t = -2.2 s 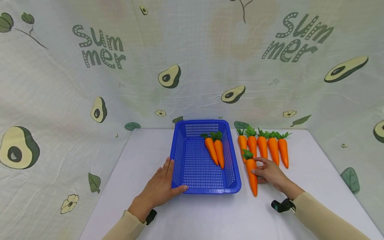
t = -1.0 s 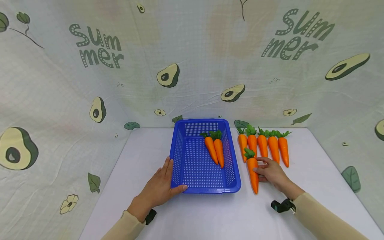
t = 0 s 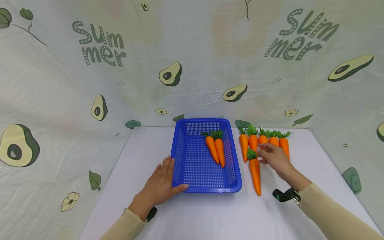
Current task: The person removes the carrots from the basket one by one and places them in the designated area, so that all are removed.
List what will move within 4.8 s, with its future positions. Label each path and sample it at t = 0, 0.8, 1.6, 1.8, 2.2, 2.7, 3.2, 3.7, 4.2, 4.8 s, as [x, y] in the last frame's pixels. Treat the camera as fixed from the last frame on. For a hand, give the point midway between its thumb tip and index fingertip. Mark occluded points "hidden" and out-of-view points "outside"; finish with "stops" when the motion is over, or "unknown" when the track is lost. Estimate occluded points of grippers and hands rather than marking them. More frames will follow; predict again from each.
orange toy carrot: [212, 147] [212, 147] [210, 148] [207, 148] [202, 150] [192, 153] [184, 157] [181, 154] [182, 152] [187, 148]
right hand: [260, 148] [209, 131] [209, 136] [208, 137] [203, 142] [194, 147] [187, 151] [183, 148] [184, 144] [190, 141]

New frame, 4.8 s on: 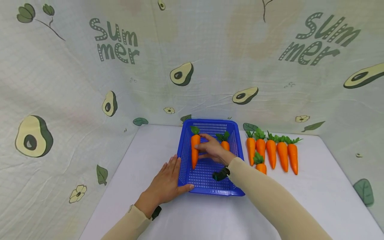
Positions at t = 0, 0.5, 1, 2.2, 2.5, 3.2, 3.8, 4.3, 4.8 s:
orange toy carrot: [195, 149] [198, 148] [202, 148] [214, 147] [218, 146] [240, 147] [266, 155] [276, 166] [278, 175]
right hand: [198, 141] [201, 140] [204, 140] [216, 138] [220, 138] [243, 137] [268, 146] [278, 157] [280, 167]

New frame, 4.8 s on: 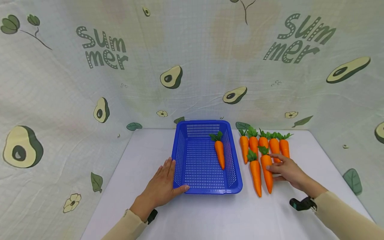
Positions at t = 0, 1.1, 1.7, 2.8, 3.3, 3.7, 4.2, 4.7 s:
orange toy carrot: [268, 171] [268, 175] [268, 175] [259, 164] stops
right hand: [272, 163] [271, 168] [271, 169] [272, 152] [244, 134] [219, 134] [214, 135] [215, 138]

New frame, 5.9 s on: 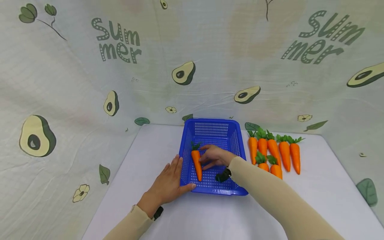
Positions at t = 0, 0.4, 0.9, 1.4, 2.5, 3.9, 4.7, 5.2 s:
orange toy carrot: [197, 163] [191, 165] [191, 161] [194, 152] [208, 142] [257, 147] [293, 173] [292, 179]
right hand: [200, 156] [193, 160] [192, 154] [195, 143] [210, 134] [262, 137] [298, 165] [295, 171]

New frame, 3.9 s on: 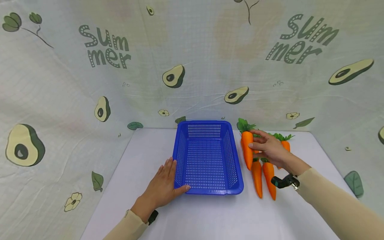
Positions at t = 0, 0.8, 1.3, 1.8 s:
orange toy carrot: [248, 147] [283, 172] [282, 178] [282, 179]
right hand: [252, 138] [287, 164] [285, 170] [284, 171]

